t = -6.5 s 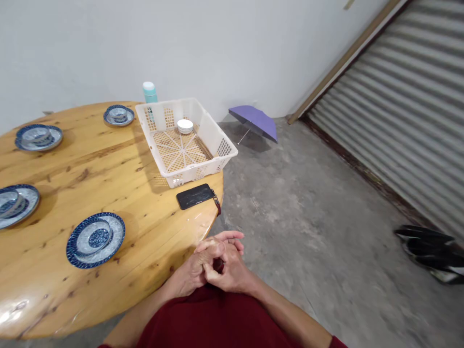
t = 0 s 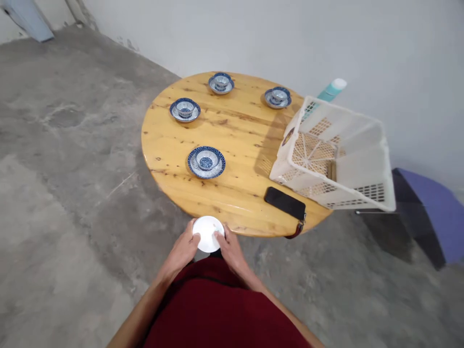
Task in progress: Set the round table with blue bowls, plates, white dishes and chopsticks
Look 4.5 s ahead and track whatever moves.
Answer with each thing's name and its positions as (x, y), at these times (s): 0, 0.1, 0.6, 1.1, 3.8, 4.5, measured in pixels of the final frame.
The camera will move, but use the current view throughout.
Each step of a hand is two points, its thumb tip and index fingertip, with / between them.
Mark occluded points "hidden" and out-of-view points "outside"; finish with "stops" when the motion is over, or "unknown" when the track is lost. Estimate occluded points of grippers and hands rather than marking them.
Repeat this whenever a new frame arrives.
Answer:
small white dish: (208, 233) (197, 233) (180, 201) (181, 168) (230, 117) (232, 108)
left hand: (199, 233)/(199, 220) (188, 234)/(188, 220) (172, 200)/(173, 193) (176, 163)/(179, 161) unknown
right hand: (215, 231)/(212, 226) (205, 231)/(202, 226) (188, 201)/(185, 195) (189, 168)/(188, 164) (232, 117)/(236, 122) (237, 113)/(235, 116)

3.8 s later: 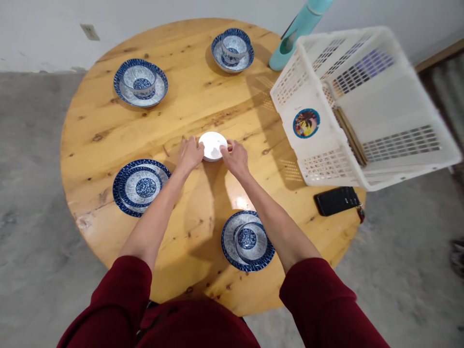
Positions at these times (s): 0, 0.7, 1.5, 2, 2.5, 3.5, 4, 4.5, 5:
small white dish: (212, 145) (219, 140) (279, 280) (305, 274) (300, 234) (299, 231) (300, 232) stops
right hand: (220, 146)/(223, 145) (231, 142)/(226, 145) (287, 277)/(283, 281) (311, 277)/(304, 278) (306, 235)/(302, 235) (305, 235)/(302, 233) (307, 235)/(305, 234) (315, 237)/(306, 234) (309, 276)/(296, 267)

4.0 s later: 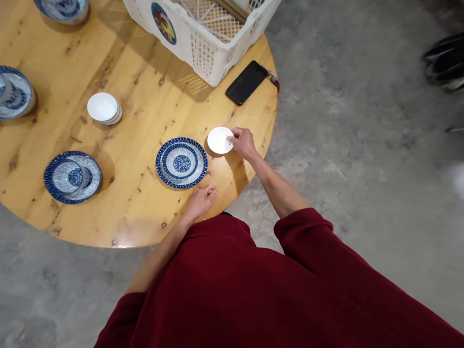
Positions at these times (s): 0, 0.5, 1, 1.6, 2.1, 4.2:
left hand: (216, 192)/(219, 191) (214, 192)/(217, 191) (202, 200)/(202, 198) (164, 227)/(168, 218) (106, 273)/(121, 253) (114, 214)/(125, 211)
right hand: (229, 139)/(228, 139) (230, 136)/(229, 139) (236, 167)/(231, 167) (208, 202)/(205, 200) (150, 251)/(150, 245) (108, 109)/(111, 115)

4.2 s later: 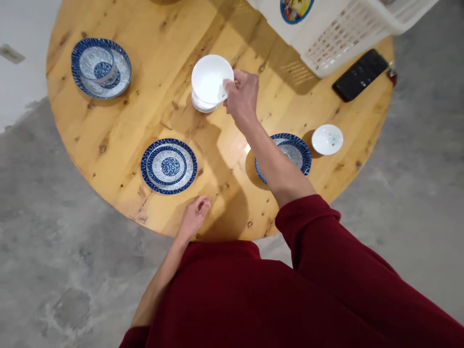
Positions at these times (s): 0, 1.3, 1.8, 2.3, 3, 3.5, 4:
small white dish: (212, 79) (209, 185) (217, 170) (219, 168) (218, 168) (216, 172) (216, 172)
small white dish: (204, 102) (204, 102) (204, 102) (204, 102) (204, 102) (204, 102) (207, 92)
left hand: (209, 203)/(212, 200) (164, 208)/(174, 201) (171, 208)/(179, 202) (171, 209)/(179, 203) (172, 209)/(180, 204) (167, 208)/(174, 204) (163, 207)/(169, 206)
right hand: (227, 82)/(220, 92) (217, 192)/(215, 191) (224, 176)/(222, 174) (226, 174)/(226, 170) (224, 176)/(225, 173) (229, 129)/(228, 131) (211, 95)/(216, 103)

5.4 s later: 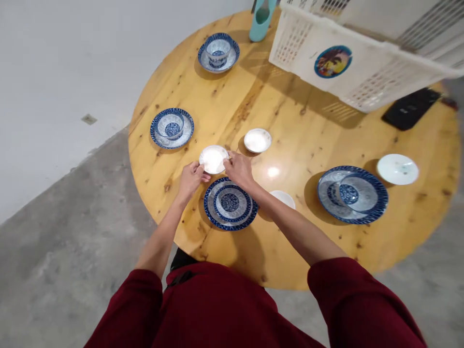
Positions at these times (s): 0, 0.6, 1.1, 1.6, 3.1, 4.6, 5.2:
small white dish: (214, 159) (191, 162) stops
small white dish: (257, 140) (257, 140) (257, 140) hidden (172, 204) (118, 116) (172, 86)
left hand: (206, 164)/(207, 169) (184, 164)/(181, 168) (183, 165)/(181, 170) (173, 168)/(173, 174) (157, 206)/(158, 210) (104, 109)/(114, 114) (156, 73)/(161, 78)
right hand: (226, 159)/(223, 159) (203, 163)/(203, 164) (199, 164)/(206, 161) unknown

